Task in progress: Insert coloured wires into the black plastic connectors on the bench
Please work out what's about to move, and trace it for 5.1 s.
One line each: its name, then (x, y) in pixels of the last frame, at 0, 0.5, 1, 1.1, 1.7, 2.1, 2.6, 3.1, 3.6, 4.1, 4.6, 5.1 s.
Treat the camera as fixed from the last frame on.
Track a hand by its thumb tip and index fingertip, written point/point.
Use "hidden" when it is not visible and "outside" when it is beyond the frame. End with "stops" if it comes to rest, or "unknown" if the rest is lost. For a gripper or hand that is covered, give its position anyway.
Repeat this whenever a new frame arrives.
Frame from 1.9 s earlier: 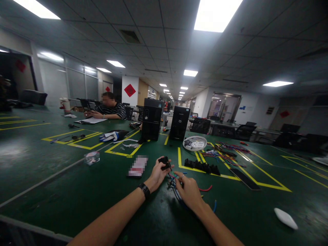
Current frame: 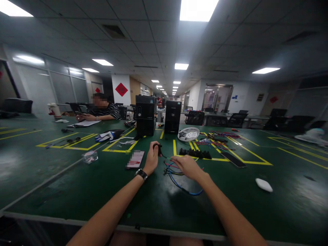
black plastic connector: (158, 149) (158, 143) (169, 149) stops
black plastic connector: (183, 151) (183, 151) (183, 151) (183, 151) (172, 144) (160, 154) stops
green wire: (168, 159) (211, 161) (203, 166) stops
red wire: (190, 167) (190, 167) (186, 159) (187, 158) (193, 146) (179, 155) (166, 159) (166, 156) (166, 157) stops
left hand: (160, 145)/(160, 145) (154, 137)/(156, 139) (168, 142)/(168, 142) (171, 141)/(171, 140) (175, 147)/(174, 142) (160, 150)/(158, 144) (157, 147)/(159, 145) (158, 148)/(158, 145) (159, 149)/(158, 146) (160, 150)/(158, 147) (160, 151)/(157, 148) (162, 152)/(158, 148)
right hand: (172, 161)/(170, 161) (192, 154)/(192, 156) (179, 168)/(177, 170) (178, 170)/(178, 170) (190, 153)/(188, 154) (182, 157)/(178, 156) (177, 160)/(174, 158) (177, 162)/(173, 160) (177, 162)/(173, 161) (175, 165)/(171, 162) stops

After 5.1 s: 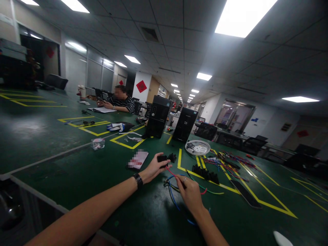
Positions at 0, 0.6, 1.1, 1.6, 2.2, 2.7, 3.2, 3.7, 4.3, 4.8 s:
black plastic connector: (162, 161) (161, 160) (146, 147) (174, 170) (185, 159) (181, 161) stops
black plastic connector: (196, 169) (196, 169) hidden hidden hidden (195, 164) (165, 164) (165, 163) (170, 167) (170, 169)
red wire: (176, 176) (177, 187) (210, 181) (200, 197) stops
left hand: (167, 161)/(163, 154) (163, 154)/(163, 154) (144, 141)/(148, 141) (173, 159)/(175, 162) (178, 192)/(181, 186) (181, 178)/(183, 176) (163, 153)/(167, 155) (163, 156)/(168, 155) (167, 160)/(173, 157) (171, 164)/(176, 161)
right hand: (178, 180)/(173, 177) (174, 182)/(171, 184) (199, 172)/(197, 173) (179, 171)/(177, 164) (183, 161)/(184, 155) (194, 169)/(193, 156) (168, 179)/(169, 176) (173, 175)/(173, 183) (173, 170)/(173, 179) (170, 174)/(171, 182)

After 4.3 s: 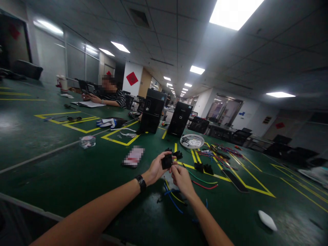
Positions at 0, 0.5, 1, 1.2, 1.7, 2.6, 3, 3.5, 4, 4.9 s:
black plastic connector: (167, 161) (168, 163) (167, 158) (142, 145) (169, 169) (185, 159) stops
black plastic connector: (199, 167) (199, 167) (199, 167) (199, 167) (199, 167) (177, 164) (163, 163) (159, 158) (169, 165) (172, 169)
short blue wire: (172, 169) (170, 172) (169, 172) (193, 159) (189, 165) (179, 178) stops
short blue wire: (181, 188) (181, 188) (181, 188) (181, 188) (181, 188) (181, 188) (181, 188) (173, 192) (176, 173) (175, 178)
left hand: (165, 155)/(170, 152) (169, 159)/(174, 155) (172, 159)/(173, 156) (136, 141)/(142, 141) (168, 157)/(171, 158) (178, 184)/(182, 187) (163, 152)/(169, 155) (158, 150)/(163, 150) (167, 159)/(172, 157) (174, 162)/(179, 162)
right hand: (171, 165)/(171, 173) (168, 168)/(169, 176) (167, 168)/(167, 176) (191, 157)/(187, 164) (167, 177)/(168, 156) unknown

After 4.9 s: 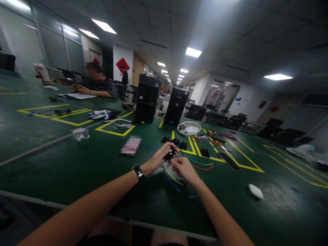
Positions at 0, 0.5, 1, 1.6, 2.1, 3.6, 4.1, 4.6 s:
black plastic connector: (169, 154) (167, 151) (162, 146) (166, 151) (166, 154) (193, 150) stops
black plastic connector: (205, 152) (205, 152) (205, 152) (205, 152) (205, 152) hidden (205, 153) (169, 148)
short blue wire: (173, 163) (170, 157) (200, 140) hidden hidden (188, 171) stops
left hand: (171, 147)/(175, 147) (169, 146)/(172, 146) (157, 137)/(162, 140) (164, 142)/(166, 144) (165, 144)/(166, 145) (165, 144)/(166, 143) (161, 142)/(163, 141) (165, 143)/(166, 143)
right hand: (170, 159)/(169, 166) (168, 158)/(166, 165) (200, 142)/(198, 144) (172, 153)/(171, 138) (167, 161)/(164, 147) (191, 152)/(192, 145) (204, 155)/(203, 149) (175, 153)/(173, 144)

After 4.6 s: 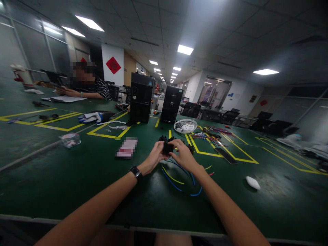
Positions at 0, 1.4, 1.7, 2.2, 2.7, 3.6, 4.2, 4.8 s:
black plastic connector: (167, 148) (162, 147) (163, 148) (163, 148) (165, 150) (155, 142) (192, 144) (199, 143)
yellow wire: (172, 178) (170, 150) (169, 151) (169, 153) (170, 154) (184, 148) hidden hidden
left hand: (162, 143)/(164, 143) (162, 150)/(160, 142) (163, 152)/(163, 141) (163, 152)/(165, 142) (164, 145)/(168, 142) (146, 135)/(152, 136) (177, 164)/(179, 157) (182, 191)/(182, 189)
right hand: (174, 152)/(171, 143) (167, 152)/(168, 154) (167, 153)/(169, 156) (167, 152)/(170, 156) (167, 154)/(171, 159) (183, 146)/(183, 153) (188, 150)/(192, 140) (195, 145)/(195, 141)

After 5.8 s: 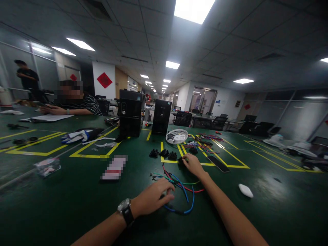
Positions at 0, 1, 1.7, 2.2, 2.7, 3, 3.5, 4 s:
black plastic connector: (182, 161) (152, 164) (146, 163) (150, 167) (153, 169) (152, 169) (152, 168) (153, 171)
left hand: (173, 196)/(175, 191) (158, 162)/(157, 161) (147, 153)/(145, 156) (151, 156)/(152, 157) (154, 158)/(154, 160) (152, 157)/(153, 159) (152, 157)/(153, 160) (154, 159)/(155, 162)
right hand: (183, 159)/(182, 159) (161, 175)/(164, 177) (158, 180)/(159, 182) (167, 167)/(165, 169) (190, 156)/(192, 150) (155, 189)/(157, 185) (161, 179)/(158, 176) (161, 173)/(159, 171)

